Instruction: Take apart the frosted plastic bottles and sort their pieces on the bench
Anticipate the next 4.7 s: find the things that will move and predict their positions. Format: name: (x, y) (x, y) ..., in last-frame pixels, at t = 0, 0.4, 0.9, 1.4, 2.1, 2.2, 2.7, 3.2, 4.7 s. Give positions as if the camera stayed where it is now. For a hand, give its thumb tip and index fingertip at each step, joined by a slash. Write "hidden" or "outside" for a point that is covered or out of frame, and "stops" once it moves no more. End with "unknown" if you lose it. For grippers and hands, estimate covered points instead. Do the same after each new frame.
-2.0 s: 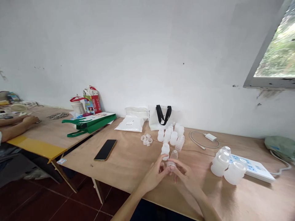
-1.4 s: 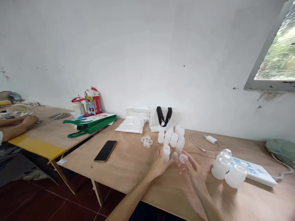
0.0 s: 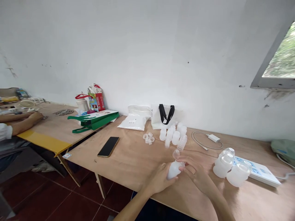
frosted plastic bottle: (173, 171) (175, 171) (172, 172) (169, 168) (164, 163) (163, 163) (166, 166) (167, 163) (162, 154)
bottle nipple with screw collar: (181, 166) (185, 167) (182, 172) (179, 170) (175, 164) (175, 164) (176, 165) (167, 156) (163, 148)
left hand: (177, 179)/(177, 167) (179, 180)/(178, 171) (177, 180)/(174, 167) (177, 179)/(171, 165) (171, 168)/(166, 160) (171, 169)/(167, 159) (173, 172)/(173, 161) (169, 167)/(168, 157) (163, 166)/(159, 149)
right hand: (180, 167)/(176, 162) (184, 170)/(180, 162) (178, 164)/(176, 166) (178, 162)/(184, 176) (173, 164)/(172, 161) (173, 166)/(172, 160) (174, 165)/(173, 162) (173, 162)/(171, 152) (177, 167)/(177, 155)

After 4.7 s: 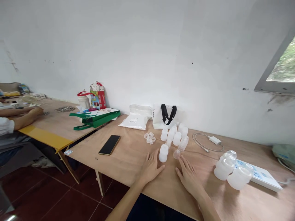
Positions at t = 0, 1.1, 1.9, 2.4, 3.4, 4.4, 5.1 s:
frosted plastic bottle: (163, 155) (160, 156) (159, 160) (161, 162) (164, 160) (165, 157) (165, 157)
bottle nipple with screw collar: (165, 148) (166, 152) (167, 158) (168, 160) hidden hidden hidden
clear dome cap: (177, 154) (172, 153) (172, 158) (171, 160) (166, 152) (167, 149) (167, 149)
left hand: (164, 166)/(160, 149) (165, 161)/(162, 152) (165, 167)/(163, 157) (167, 167)/(164, 161) (167, 167)/(167, 160) (163, 166)/(164, 155) unknown
right hand: (178, 168)/(178, 156) (174, 153)/(173, 151) (170, 163)/(169, 156) (170, 162)/(167, 158) (165, 165)/(163, 158) (176, 176)/(173, 165) (175, 175)/(173, 165)

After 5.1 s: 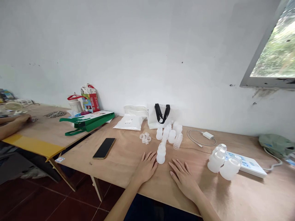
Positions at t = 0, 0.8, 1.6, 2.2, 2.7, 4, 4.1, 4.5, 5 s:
frosted plastic bottle: (161, 156) (161, 156) (161, 156) (169, 163) (171, 166) (202, 159) (202, 158) (202, 154) (199, 151)
clear dome cap: (162, 147) (162, 147) (162, 147) (170, 153) (173, 157) (210, 150) (211, 149) (207, 145) (197, 145)
right hand: (171, 172)/(169, 163) (171, 172)/(168, 163) (171, 172)/(168, 163) (170, 173)/(172, 156) (177, 165)/(183, 149) (203, 154)/(201, 148) (202, 153)/(203, 148) (200, 154)/(201, 148) (196, 158)/(193, 153)

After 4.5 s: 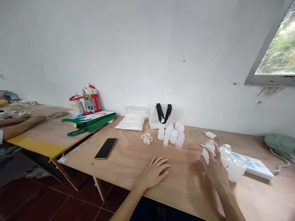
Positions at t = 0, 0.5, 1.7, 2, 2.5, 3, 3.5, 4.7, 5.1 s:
clear dome cap: (210, 145) (200, 145) (211, 146) stops
right hand: (204, 155)/(204, 148) (199, 159)/(196, 153) (210, 149)/(208, 146) (196, 145)/(194, 142) (174, 171)/(171, 162) (174, 170)/(171, 162) (173, 170)/(171, 162) (188, 145)/(193, 139) (172, 156)/(166, 151)

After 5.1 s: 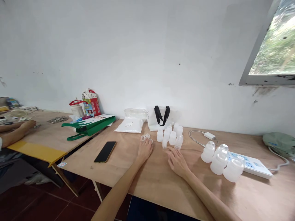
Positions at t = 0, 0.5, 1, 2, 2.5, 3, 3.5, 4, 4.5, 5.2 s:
frosted screw collar ring: hidden (154, 143) (154, 147) (158, 150) (158, 150) (155, 153) (155, 155) (156, 153) (156, 150) (156, 153)
clear silicone nipple: (165, 141) (166, 140) (166, 139) (160, 150) (160, 150) (156, 155) (154, 157) (157, 153) (154, 156) (156, 156)
left hand: (152, 145)/(153, 143) (154, 145)/(157, 145) (157, 149)/(156, 148) (155, 152)/(159, 148) (160, 153)/(159, 149) (153, 148)/(158, 147) (156, 149)/(158, 148) (154, 146)/(158, 148) (157, 150)/(158, 146) (158, 149)/(159, 149)
right hand: (171, 158)/(165, 153) (164, 144)/(167, 138) (165, 141)/(167, 137) (159, 153)/(157, 149) (159, 151)/(158, 147) (157, 160)/(155, 153) (157, 159)/(155, 156) (158, 157)/(155, 154) (164, 150)/(159, 146) (177, 140)/(182, 136)

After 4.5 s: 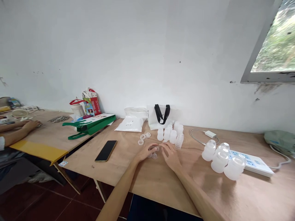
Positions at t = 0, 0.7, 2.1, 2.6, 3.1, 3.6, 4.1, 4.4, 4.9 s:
frosted screw collar ring: (157, 149) (156, 152) (160, 153) (158, 154) (158, 154) (158, 154) (158, 154) (158, 154) (155, 155)
clear dome cap: hidden (180, 138) (176, 151) (177, 164) stops
frosted plastic bottle: (173, 137) (173, 137) (173, 137) (173, 137) (172, 138) (175, 139) (167, 132) (168, 155) (166, 159)
frosted plastic bottle: (167, 134) (167, 134) (167, 134) (167, 134) (166, 134) (166, 137) (165, 141) (164, 144) (164, 149)
left hand: (157, 149)/(158, 145) (158, 148)/(160, 148) (165, 161)/(163, 152) (164, 161)/(161, 153) (164, 161)/(161, 153) (164, 161)/(161, 153) (164, 161)/(161, 153) (164, 162)/(162, 153) (161, 162)/(160, 155)
right hand: (164, 149)/(159, 145) (178, 139)/(182, 135) (173, 154)/(176, 148) (177, 168)/(177, 157) (174, 134)/(171, 131) (168, 135)/(169, 134) (171, 131)/(173, 133) (170, 149)/(172, 153) (169, 152)/(171, 156)

